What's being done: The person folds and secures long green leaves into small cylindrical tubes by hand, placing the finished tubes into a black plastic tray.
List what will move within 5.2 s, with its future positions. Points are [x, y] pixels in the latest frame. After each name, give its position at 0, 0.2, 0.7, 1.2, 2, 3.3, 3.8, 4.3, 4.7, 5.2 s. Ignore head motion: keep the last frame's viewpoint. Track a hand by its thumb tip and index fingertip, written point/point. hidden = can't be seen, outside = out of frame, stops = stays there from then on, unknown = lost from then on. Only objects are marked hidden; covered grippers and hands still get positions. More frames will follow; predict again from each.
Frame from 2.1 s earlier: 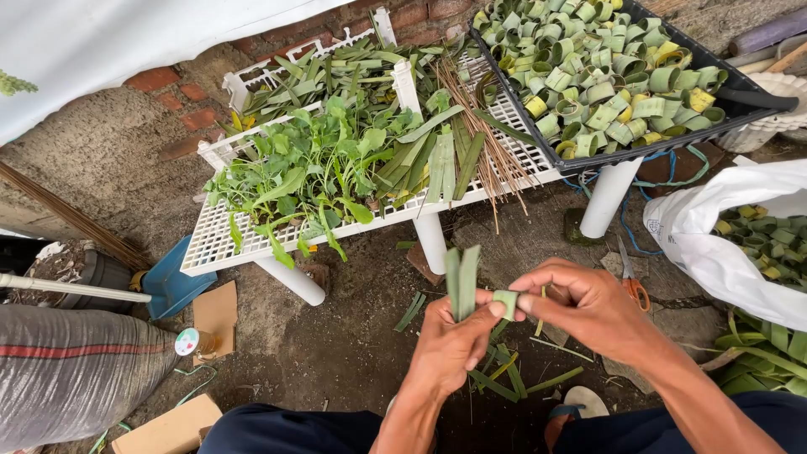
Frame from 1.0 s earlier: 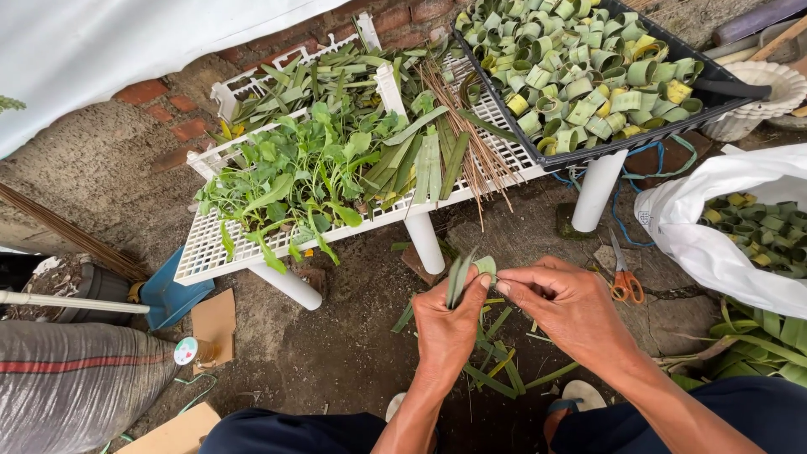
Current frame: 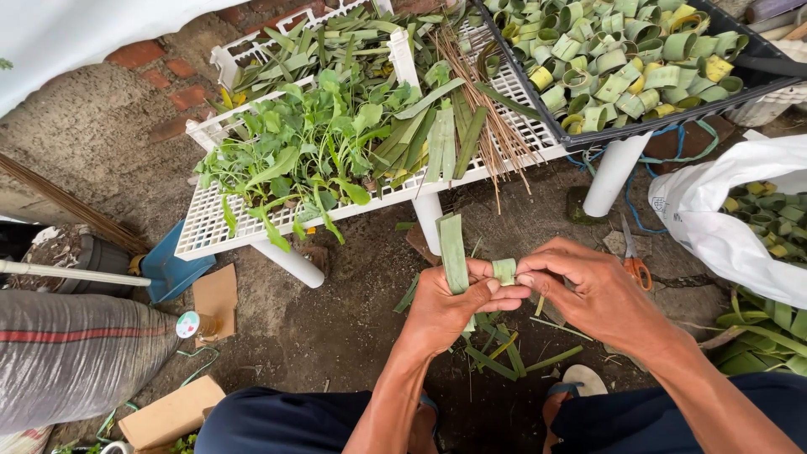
green leaf strip: [504, 271] [509, 270] [507, 266] [499, 256] hidden hidden hidden hidden hidden hidden
green leaf strip: [454, 252] [459, 253] [456, 250] [458, 238] hidden [531, 263] [530, 267] [540, 273] [542, 264] [525, 261]
green leaf strip: [446, 255] [453, 255] [450, 251] [451, 240] outside [492, 230] [502, 226] [510, 237] [511, 238] [493, 235]
left hand: [500, 283]/[508, 279] [506, 281]/[515, 278] [502, 285]/[514, 269] [491, 271]/[502, 261] outside [541, 272]/[526, 289] [542, 272]/[521, 279] [550, 289]/[531, 293] [545, 282]/[532, 295] [527, 279]/[514, 289]
right hand: [530, 279]/[516, 270] [533, 277]/[519, 268] [528, 275]/[515, 272] [528, 268]/[511, 255] [558, 215]/[543, 210] [554, 216]/[547, 194] [565, 225]/[554, 200] [566, 227]/[553, 207] [573, 229]/[558, 200] [562, 222]/[555, 204]

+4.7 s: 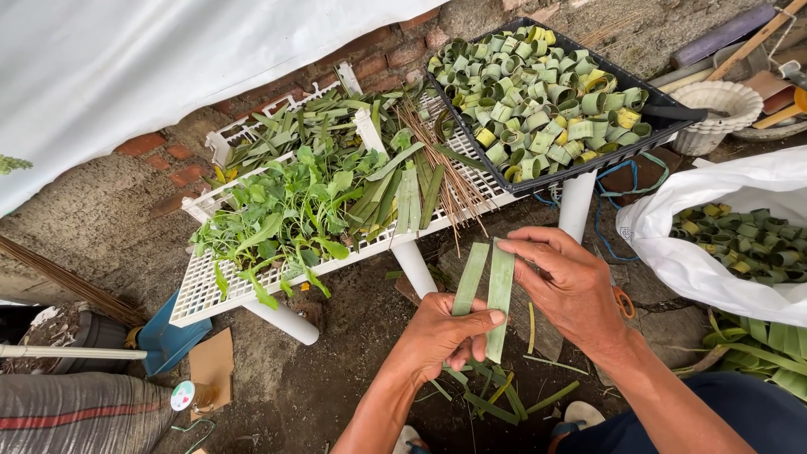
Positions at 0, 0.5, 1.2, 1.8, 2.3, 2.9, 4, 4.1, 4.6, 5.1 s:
green leaf strip: [498, 300] [485, 299] [491, 284] [483, 298] [482, 301] [474, 296] [474, 272] [479, 275] [488, 290] [502, 299]
green leaf strip: [470, 279] [456, 278] [442, 273] [452, 283] [435, 274] [434, 277] [466, 296] [474, 302] [443, 272] [464, 275]
left hand: [504, 317]/[495, 329] [491, 315]/[480, 325] [468, 288]/[483, 291] [469, 304]/[479, 271] [480, 299]/[479, 288] [475, 299]/[474, 300] [472, 288]/[471, 272] [482, 295]/[481, 278] [487, 306]/[498, 291] [499, 310]/[511, 300]
right hand: [519, 266]/[502, 242] [509, 261]/[502, 246] [500, 284]/[487, 267] [490, 297]/[483, 279] [492, 304]/[484, 293] [492, 295]/[479, 278] [496, 303]/[484, 285] [498, 296]/[484, 282] [516, 299]/[498, 291] [523, 303]/[510, 301]

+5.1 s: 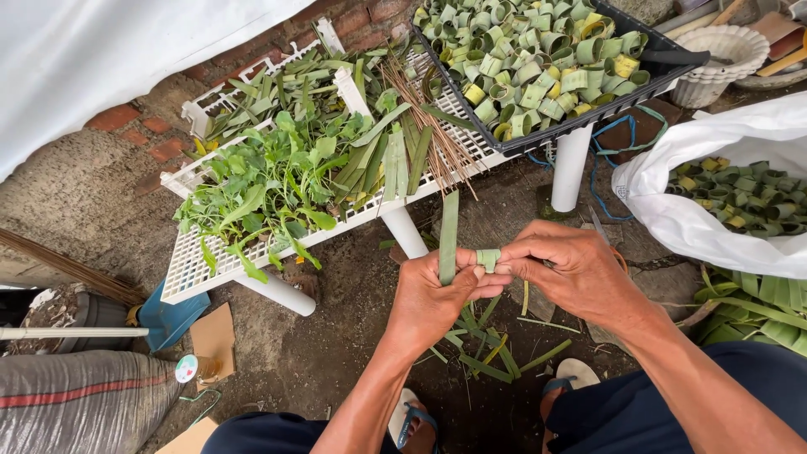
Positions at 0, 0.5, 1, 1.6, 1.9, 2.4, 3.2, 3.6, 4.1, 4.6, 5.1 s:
green leaf strip: [488, 260] [468, 236] [423, 233] hidden hidden hidden hidden hidden hidden hidden hidden
green leaf strip: [449, 237] [453, 262] [376, 220] [420, 59] outside [463, 187] [444, 228] [438, 232] [438, 239] [429, 247] [409, 259]
left hand: [485, 271]/[497, 261] [474, 256]/[479, 248] [423, 244]/[423, 237] [451, 52]/[445, 55] [457, 0]/[451, 12] [457, 182]/[479, 196] [418, 231]/[430, 218] [422, 243]/[423, 199] [409, 234]/[438, 224] [431, 248]/[424, 250] [408, 260]/[406, 261]
right hand: [510, 263]/[496, 261] [485, 241]/[475, 238] [448, 246]/[441, 243] [498, 183]/[490, 183] [513, 171]/[506, 165] [508, 175]/[513, 131] [451, 230]/[449, 197] [445, 237]/[449, 211] [455, 244]/[451, 234] [439, 245]/[433, 227] [417, 253]/[409, 243]

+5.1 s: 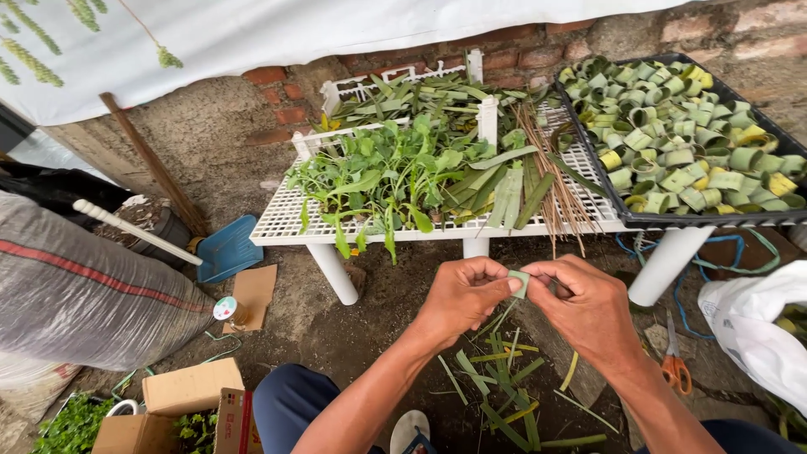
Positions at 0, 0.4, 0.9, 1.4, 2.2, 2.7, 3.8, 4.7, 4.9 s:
green leaf strip: [518, 284] [510, 268] [512, 263] [524, 264] [528, 271] [533, 285] [567, 256] hidden hidden
left hand: [517, 284]/[512, 285] [508, 264]/[510, 262] [510, 270]/[504, 257] [518, 276]/[520, 262] [527, 276]/[527, 271] [532, 289]/[532, 289] [558, 267]/[564, 263] [671, 108]/[671, 83] [594, 115]/[593, 99]
right hand: [528, 281]/[525, 269] [545, 279]/[533, 253] [536, 285]/[529, 263] [541, 291]/[534, 270] [551, 288]/[538, 275] [555, 298]/[541, 289] [577, 270]/[571, 260] [728, 222]/[720, 205] [738, 261]/[690, 227]

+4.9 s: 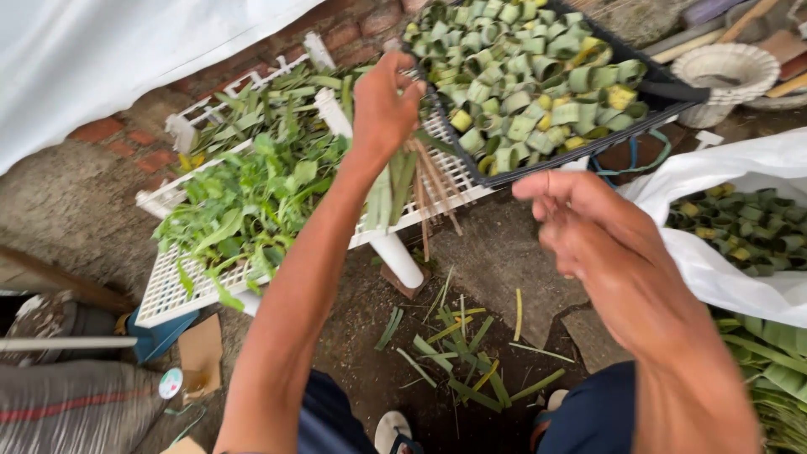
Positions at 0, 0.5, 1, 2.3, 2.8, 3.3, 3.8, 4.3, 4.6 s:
bunch of green leaf strips: [354, 180] [354, 180] [354, 180] [365, 169] [359, 166] [358, 167] [363, 164] [363, 165] [347, 162]
left hand: [420, 84]/[413, 66] [312, 177]/[310, 196] [335, 176]/[321, 196] [375, 189]/[361, 185] [354, 185]/[351, 189] [344, 176]/[344, 190] [346, 197]/[334, 188] [337, 184]/[336, 187] [327, 177]/[324, 173]
right hand: [554, 232]/[513, 200] outside [549, 438]/[481, 412] [549, 319]/[556, 294] [550, 328]/[556, 305] [543, 331]/[547, 303] [536, 334]/[540, 305] [530, 336]/[531, 304] [531, 338]/[532, 304]

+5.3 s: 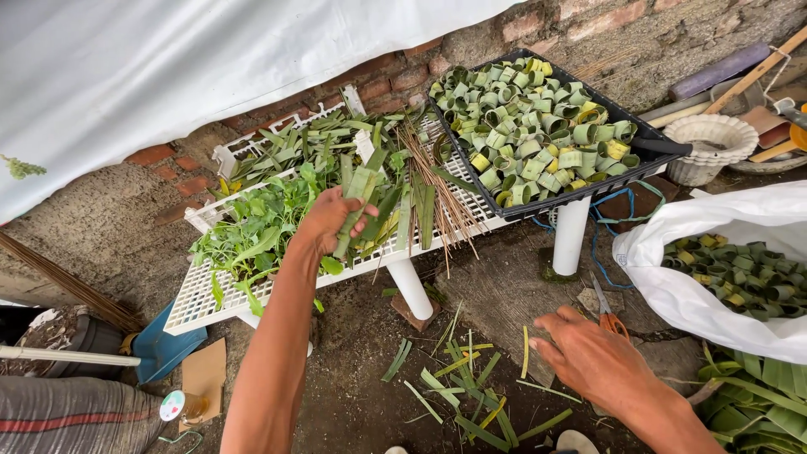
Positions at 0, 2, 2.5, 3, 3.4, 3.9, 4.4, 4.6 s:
bunch of green leaf strips: [358, 202] [465, 339] [472, 333] [482, 326] [493, 318] [414, 237] [403, 184] [391, 181]
green leaf strip: hidden [499, 346] [499, 346] [500, 342] [501, 336] [440, 262] [424, 191] [415, 190]
left hand: [361, 201]/[360, 195] [474, 345]/[468, 344] [477, 348]/[484, 334] [491, 341]/[484, 328] [500, 331]/[500, 320] [443, 259]/[444, 270] [427, 186]/[436, 196] [413, 180]/[425, 184]
right hand: [537, 346]/[537, 325] [735, 401]/[704, 325] unknown

